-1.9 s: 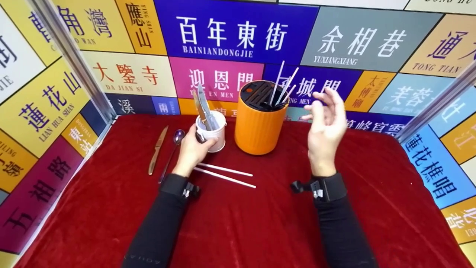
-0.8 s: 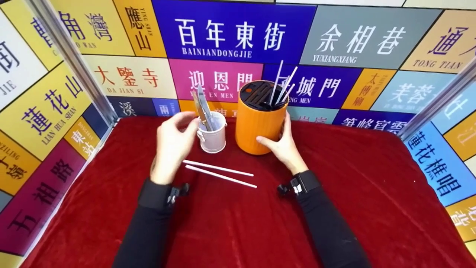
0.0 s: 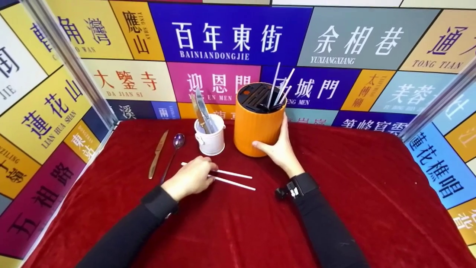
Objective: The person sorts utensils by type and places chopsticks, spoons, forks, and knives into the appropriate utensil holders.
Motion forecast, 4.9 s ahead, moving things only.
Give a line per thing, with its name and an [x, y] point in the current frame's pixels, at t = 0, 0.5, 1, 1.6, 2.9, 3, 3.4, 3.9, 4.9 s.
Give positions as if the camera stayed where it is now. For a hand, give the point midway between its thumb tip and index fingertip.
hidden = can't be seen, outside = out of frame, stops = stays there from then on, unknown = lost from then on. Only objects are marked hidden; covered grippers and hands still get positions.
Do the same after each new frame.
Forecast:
white chopstick: [219, 171] [220, 172] [218, 175] [222, 171] [234, 39] [239, 42] [255, 55] [269, 70] [273, 85]
left hand: [221, 171] [222, 172] [221, 173] [224, 167] [241, 46] [245, 47] [262, 58] [273, 76] [276, 88]

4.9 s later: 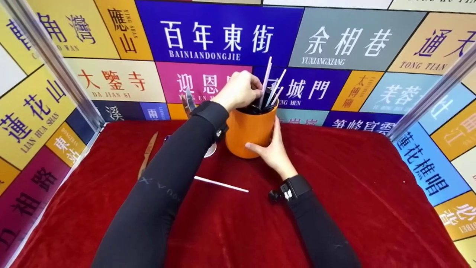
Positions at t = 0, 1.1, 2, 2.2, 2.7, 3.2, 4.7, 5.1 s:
white chopstick: [213, 182] [213, 182] [213, 182] [213, 182] [213, 182] [215, 183] [234, 59] [239, 46]
left hand: [268, 89] [253, 93] [228, 164] [219, 176] [213, 179] [216, 179] [234, 70] [244, 57]

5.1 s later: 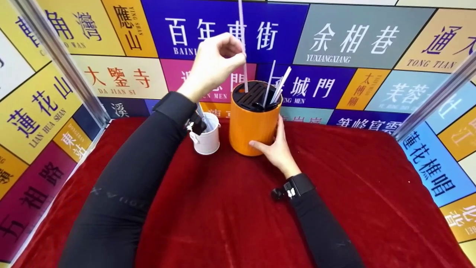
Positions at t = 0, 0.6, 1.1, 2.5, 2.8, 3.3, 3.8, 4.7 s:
white chopstick: [243, 43] [255, 55] [259, 72] hidden hidden hidden hidden hidden
left hand: [248, 54] [263, 62] [265, 77] [258, 83] [250, 84] [230, 90] [197, 117] [174, 154]

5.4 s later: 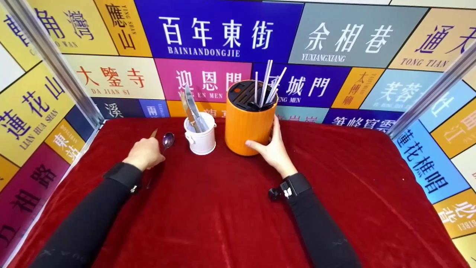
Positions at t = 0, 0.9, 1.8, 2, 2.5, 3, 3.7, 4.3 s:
purple long-handled spoon: [161, 155] [154, 132] [195, 66] [214, 60] [246, 67] [245, 72] [247, 89] [248, 100]
left hand: [165, 153] [159, 136] [200, 69] [222, 62] [253, 64] [251, 72] [252, 90] [253, 100]

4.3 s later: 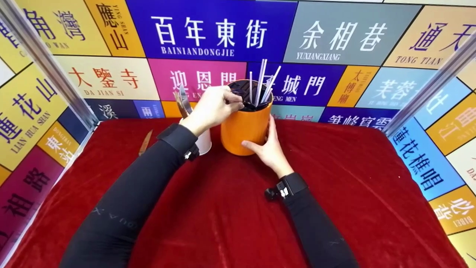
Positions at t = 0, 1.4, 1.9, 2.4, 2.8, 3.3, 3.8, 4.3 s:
gold table knife: [144, 147] [144, 147] [144, 147] [144, 147] [140, 158] [140, 157] [141, 156] [137, 157]
left hand: [248, 100] [209, 109] [182, 122] [151, 157] [146, 161] stops

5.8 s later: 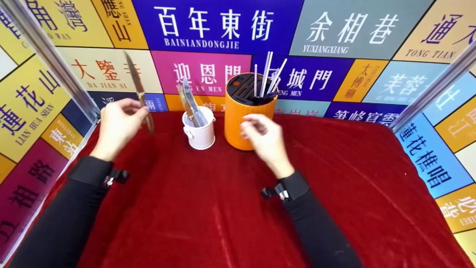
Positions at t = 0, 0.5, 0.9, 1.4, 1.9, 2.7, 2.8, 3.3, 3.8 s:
gold table knife: [140, 92] [164, 72] [184, 77] [189, 84] [194, 89] [203, 100] [203, 101] [205, 106] [197, 108]
left hand: [152, 105] [178, 90] [195, 92] [199, 94] [203, 97] [208, 111] [208, 113] [207, 115] [203, 112]
right hand: [247, 118] [215, 122] [209, 123] [210, 126] stops

